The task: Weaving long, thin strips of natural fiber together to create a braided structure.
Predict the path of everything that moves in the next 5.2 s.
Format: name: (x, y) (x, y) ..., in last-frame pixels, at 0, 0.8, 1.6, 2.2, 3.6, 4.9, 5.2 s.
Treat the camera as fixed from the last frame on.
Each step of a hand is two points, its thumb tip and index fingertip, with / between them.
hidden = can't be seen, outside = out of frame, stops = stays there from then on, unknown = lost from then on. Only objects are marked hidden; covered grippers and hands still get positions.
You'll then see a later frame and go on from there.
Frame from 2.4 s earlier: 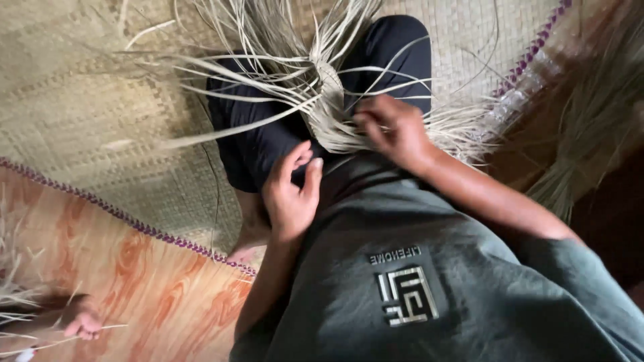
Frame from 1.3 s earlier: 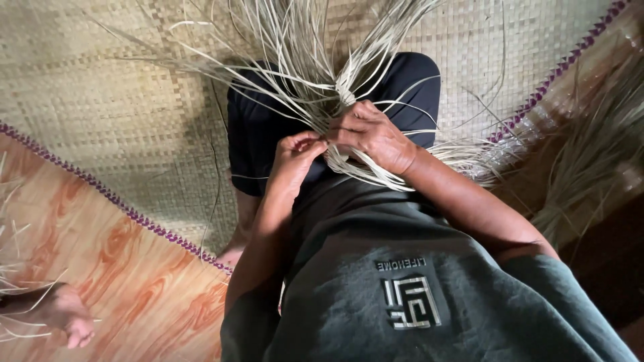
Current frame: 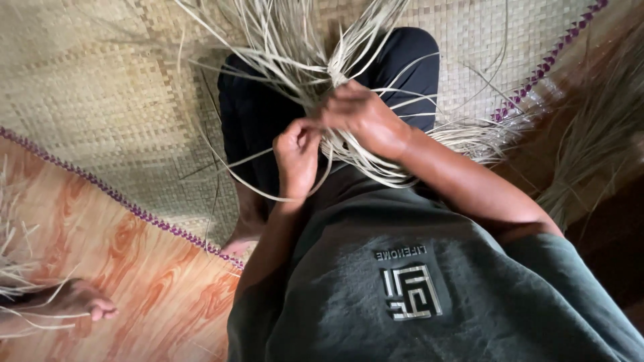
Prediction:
partly woven straw piece with long loose strips: (334, 106) (337, 111) (337, 111) (333, 121) (335, 117) (338, 108) (338, 105)
right hand: (319, 124)/(312, 124) (329, 142)/(330, 143) (339, 146)/(329, 139) (321, 122)/(321, 117) (352, 120)/(355, 99) (341, 128)/(345, 124) (345, 124)/(345, 121)

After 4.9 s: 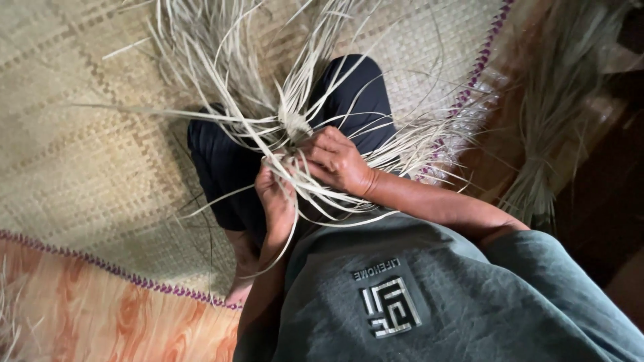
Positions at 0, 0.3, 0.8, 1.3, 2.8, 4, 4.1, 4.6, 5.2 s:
left hand: (295, 162)/(291, 158) (291, 163)/(286, 159) (294, 165)/(280, 154) (300, 159)/(299, 151) (291, 166)/(283, 154) (123, 107)/(126, 112) (139, 122)/(147, 118) (281, 152)/(276, 122) (247, 96)/(229, 73)
right hand: (298, 163)/(303, 158) (300, 159)/(302, 155) (300, 148)/(306, 148) (297, 143)/(287, 135) (296, 147)/(289, 134) (458, 136)/(461, 136) (478, 132)/(511, 128) (312, 177)/(319, 159) (311, 166)/(311, 165)

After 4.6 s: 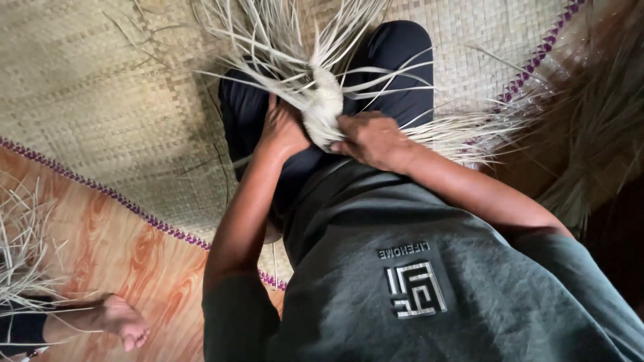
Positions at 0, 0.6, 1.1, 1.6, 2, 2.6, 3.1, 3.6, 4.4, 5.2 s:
partly woven straw piece with long loose strips: (325, 104) (322, 103) (324, 100) (319, 101) (324, 104) (330, 104) (317, 102) (314, 109) (314, 115) (319, 106)
left hand: (308, 123)/(307, 91) (281, 58)/(266, 31) (314, 120)/(311, 115) (318, 124)/(313, 116) (320, 119)/(310, 113) (326, 119)/(314, 113) (278, 114)/(260, 101) (298, 123)/(300, 121) (299, 124)/(299, 120) (308, 128)/(309, 123)
right hand: (337, 151)/(347, 133) (337, 141)/(337, 139) (336, 144)/(337, 141) (312, 125)/(307, 115) (321, 113)/(315, 111) (227, 251)/(225, 242) (353, 109)/(354, 100) (313, 127)/(306, 106) (299, 114)/(295, 109) (287, 114)/(292, 112)

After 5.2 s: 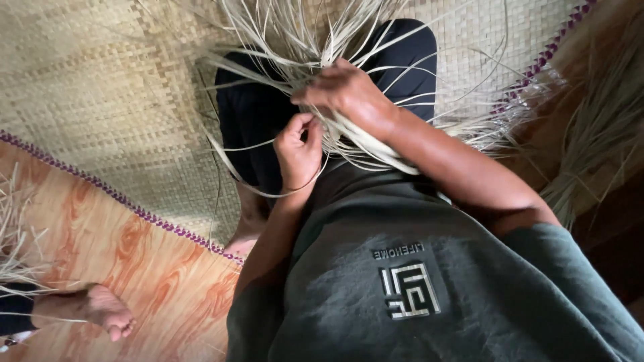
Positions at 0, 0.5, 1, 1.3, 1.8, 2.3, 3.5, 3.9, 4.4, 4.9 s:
partly woven straw piece with long loose strips: (332, 103) (329, 101) (332, 103) (331, 109) (336, 102) (334, 111) stops
right hand: (302, 109)/(307, 107) (315, 126)/(305, 111) (324, 134)/(323, 132) (302, 96)/(291, 88) (333, 135)/(319, 130) (327, 107)/(316, 95) (313, 95)/(294, 84) (327, 112)/(315, 106) (331, 123)/(325, 124) (325, 115)/(328, 114)

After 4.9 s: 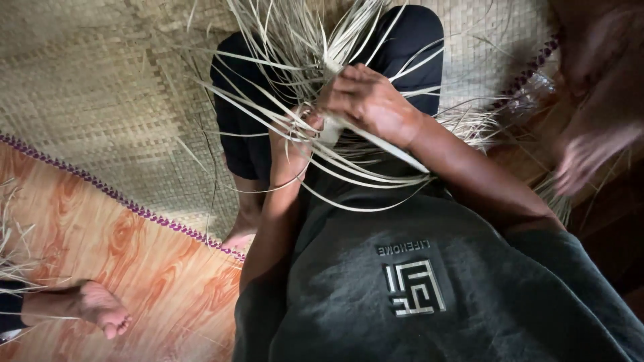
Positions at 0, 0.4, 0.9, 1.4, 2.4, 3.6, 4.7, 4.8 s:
partly woven straw piece with long loose strips: (331, 109) (332, 106) (339, 100) (333, 105) (341, 93) (350, 95) (336, 98) (335, 99)
left hand: (323, 117)/(318, 117) (311, 116)/(309, 108) (325, 90)/(319, 90) (117, 21)/(136, 15) (327, 117)/(329, 113) (336, 124)/(333, 116) (318, 101)/(313, 100) (318, 103)/(316, 103)
right hand: (323, 112)/(327, 110) (320, 111)/(320, 104) (318, 153)/(319, 139) (384, 136)/(384, 146) (505, 65)/(507, 46) (231, 229)/(209, 221) (349, 109)/(348, 76) (341, 115)/(336, 85)

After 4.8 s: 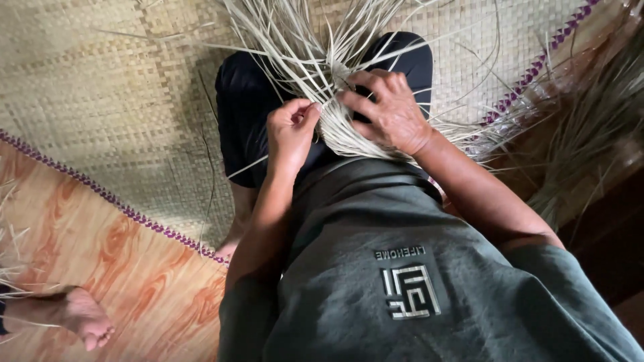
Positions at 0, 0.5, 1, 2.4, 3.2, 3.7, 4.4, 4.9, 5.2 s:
left hand: (320, 111)/(319, 111) (317, 125)/(320, 122) (312, 124)/(317, 116) (315, 121)/(317, 126) (320, 122)/(320, 122) (325, 129)/(319, 116) (328, 128)/(329, 126) (325, 126)/(327, 129) (330, 128)/(332, 132)
right hand: (343, 122)/(340, 94) (328, 112)/(321, 107) (323, 113)/(316, 103) (332, 146)/(331, 140) (333, 145)/(335, 141) (329, 107)/(322, 101) (318, 97)/(309, 87) (344, 149)/(351, 147) (320, 109)/(313, 87)

